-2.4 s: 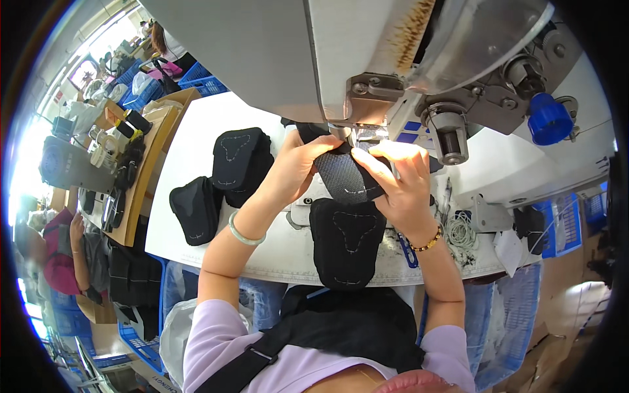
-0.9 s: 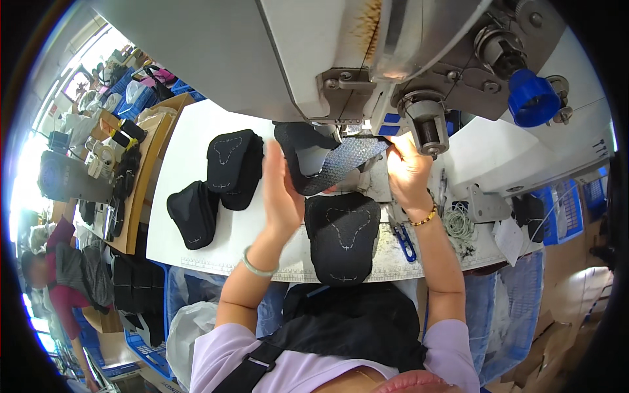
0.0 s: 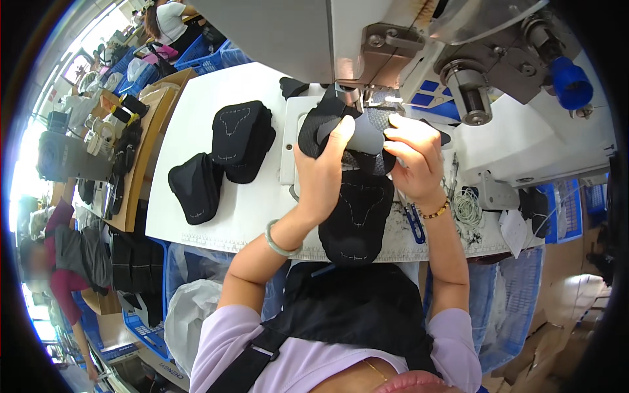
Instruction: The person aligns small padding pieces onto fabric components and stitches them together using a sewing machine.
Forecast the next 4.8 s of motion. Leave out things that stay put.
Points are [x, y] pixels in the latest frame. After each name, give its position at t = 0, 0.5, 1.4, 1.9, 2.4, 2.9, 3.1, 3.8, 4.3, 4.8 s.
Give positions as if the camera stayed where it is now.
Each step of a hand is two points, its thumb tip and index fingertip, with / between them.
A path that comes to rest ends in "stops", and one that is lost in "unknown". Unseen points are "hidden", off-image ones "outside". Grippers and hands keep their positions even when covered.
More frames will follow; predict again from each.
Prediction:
black mesh fabric piece with patch: [352, 138] [361, 135] [368, 133] [356, 126] [358, 119] [365, 121] [361, 121] [346, 136] [368, 141] [363, 134]
left hand: [339, 122]/[346, 127] [351, 154]/[356, 122] [343, 137]/[358, 128] [337, 122]/[348, 113] [331, 119]/[340, 110] [329, 132]/[346, 120] [329, 131]/[343, 119] [331, 140]/[350, 116] [333, 163]/[357, 127] [330, 139]/[351, 117]
right hand: [389, 151]/[387, 144] [394, 152]/[389, 142] [388, 150]/[381, 140] [372, 146]/[366, 131] [365, 143]/[365, 129] [370, 145]/[369, 132] [371, 144]/[369, 131] [375, 142]/[378, 129] [373, 166]/[374, 154] [375, 165]/[371, 148]

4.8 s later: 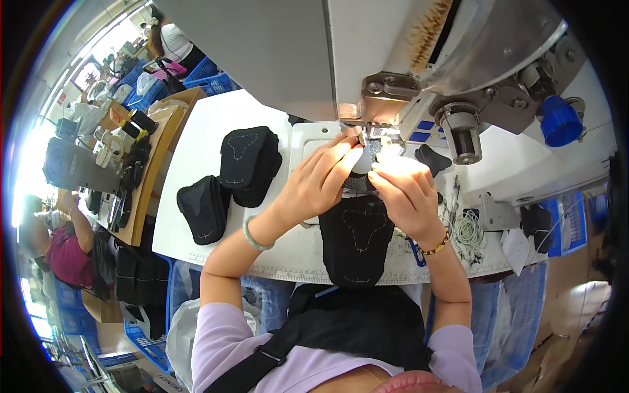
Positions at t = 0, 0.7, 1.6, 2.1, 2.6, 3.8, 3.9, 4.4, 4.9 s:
black mesh fabric piece with patch: [366, 162] [358, 156] [344, 152] [341, 166] [351, 170] [363, 168] [364, 168] [352, 162] [359, 162]
left hand: [334, 167]/[354, 147] [333, 150]/[345, 137] [333, 125]/[345, 128] [338, 145]/[346, 139] [344, 151]/[349, 144] [368, 159]/[362, 146] [366, 156]/[359, 141] [342, 139]/[349, 137] [331, 134]/[340, 130]
right hand: [377, 192]/[373, 176] [377, 170]/[374, 155] [376, 163]/[377, 146] [370, 182]/[360, 166] [385, 183]/[371, 169] [400, 172]/[395, 156] [402, 171]/[394, 156] [392, 178]/[384, 162] [417, 166]/[415, 157]

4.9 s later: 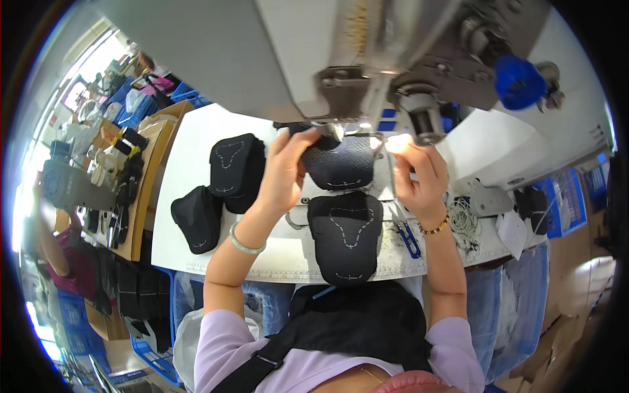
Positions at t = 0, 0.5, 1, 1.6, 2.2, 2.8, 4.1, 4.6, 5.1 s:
black mesh fabric piece with patch: [336, 157] [172, 178] [194, 218] stops
black mesh fabric piece: [345, 238] [345, 238] [345, 238] [343, 235] [345, 201] [341, 199] [327, 173] [335, 165] [336, 166]
black three-lobed padding patch: [412, 190] [412, 190] [406, 190] [369, 209] [350, 197] [344, 191] [324, 158] [330, 148] [330, 150]
left hand: [310, 134]/[319, 129] [179, 187]/[169, 171] [278, 213]/[277, 195] [341, 209]/[327, 201] [348, 193]/[355, 191] [344, 190]/[352, 190] [313, 138]/[324, 133] [320, 132]/[333, 128] [325, 133]/[336, 130]
right hand: [397, 157]/[393, 147] [444, 165]/[448, 157] [411, 196]/[420, 189] [376, 224]/[382, 227] [363, 201]/[373, 196] [357, 197]/[368, 202] [346, 192]/[339, 164] [350, 179]/[348, 151] [354, 181]/[352, 154]

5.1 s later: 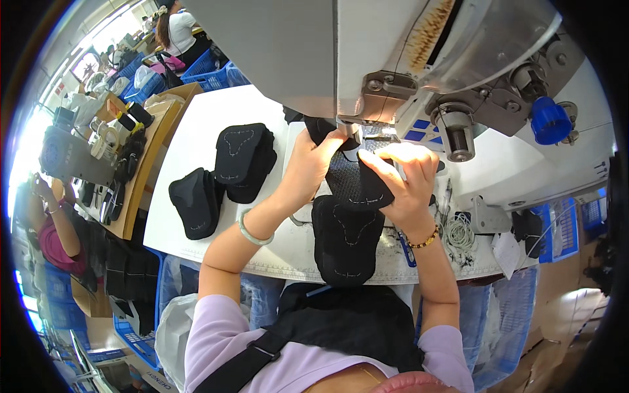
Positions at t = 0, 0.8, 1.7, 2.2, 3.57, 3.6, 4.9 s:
black mesh fabric piece: [352, 167] [352, 173] [350, 156] [344, 152] [353, 163] [352, 163] [366, 166]
black three-lobed padding patch: [351, 151] [356, 153] [336, 139] [320, 146] [361, 165] [362, 166] [369, 166]
left hand: [342, 133]/[353, 131] [347, 146]/[354, 141] [342, 136]/[354, 134] [344, 142]/[347, 136] [346, 147]/[350, 150] [347, 149]/[350, 151] [345, 172]/[358, 163]
right hand: [364, 184]/[366, 157] [372, 190]/[365, 165] [375, 188]/[360, 168] [390, 169]/[384, 156] [381, 176]/[380, 170] stops

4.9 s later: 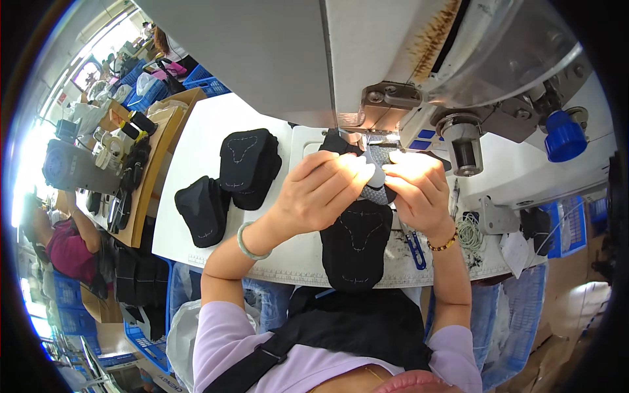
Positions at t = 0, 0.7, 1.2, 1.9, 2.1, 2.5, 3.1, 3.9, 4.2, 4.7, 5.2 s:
black mesh fabric piece: [371, 172] [360, 160] [358, 155] [365, 157] [369, 155] [342, 168] [369, 182] [361, 166] [359, 159] [340, 146] [339, 162]
black three-lobed padding patch: [374, 172] [360, 154] hidden hidden hidden hidden [368, 168] [361, 158] hidden hidden hidden
left hand: [350, 179]/[364, 170] [338, 155]/[351, 147] [332, 150]/[345, 143] [338, 166]/[346, 156] [340, 170]/[346, 160] [340, 171]/[352, 150] [338, 194]/[363, 161] [341, 162]/[352, 146] [338, 155]/[346, 142] [337, 123]/[345, 121] [336, 136]/[347, 128]
right hand: [391, 183]/[387, 179] [373, 177]/[368, 166] [372, 174]/[371, 161] [374, 174]/[374, 163] [373, 170]/[376, 157] [379, 170]/[382, 156] [378, 192]/[381, 187] [379, 179]/[373, 165] [377, 175]/[374, 162] [377, 170]/[376, 153] [373, 178]/[372, 161]

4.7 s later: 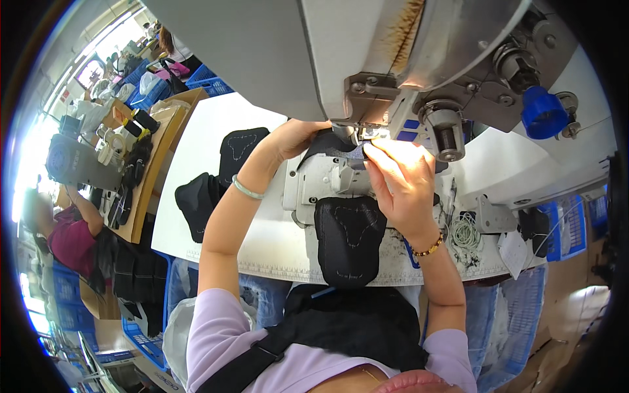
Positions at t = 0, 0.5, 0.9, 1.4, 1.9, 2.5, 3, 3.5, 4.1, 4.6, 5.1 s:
black mesh fabric piece: [336, 144] [334, 159] [334, 166] [342, 169] [344, 170] [364, 180] [359, 173] [350, 170] [351, 168] [235, 136] [201, 208]
black three-lobed padding patch: hidden hidden hidden [337, 170] [341, 170] [346, 170] [339, 158] [338, 144] [284, 131] [238, 122] [195, 201]
left hand: [333, 122]/[342, 121] [331, 135]/[343, 127] [331, 139]/[342, 131] [336, 153]/[342, 139] [336, 155]/[341, 147] [363, 172]/[365, 167] [362, 161]/[356, 149] [338, 143]/[345, 143] [331, 138]/[340, 136] [208, 135]/[210, 127] [185, 195]/[172, 194]
right hand: [371, 167]/[370, 150] [368, 175]/[366, 158] [355, 184]/[345, 169] [370, 186]/[360, 170] [376, 184]/[366, 169] [395, 177]/[394, 163] [388, 179]/[387, 159] [389, 185]/[375, 169] [405, 176]/[398, 167] [419, 202]/[428, 197] [427, 199]/[433, 199]

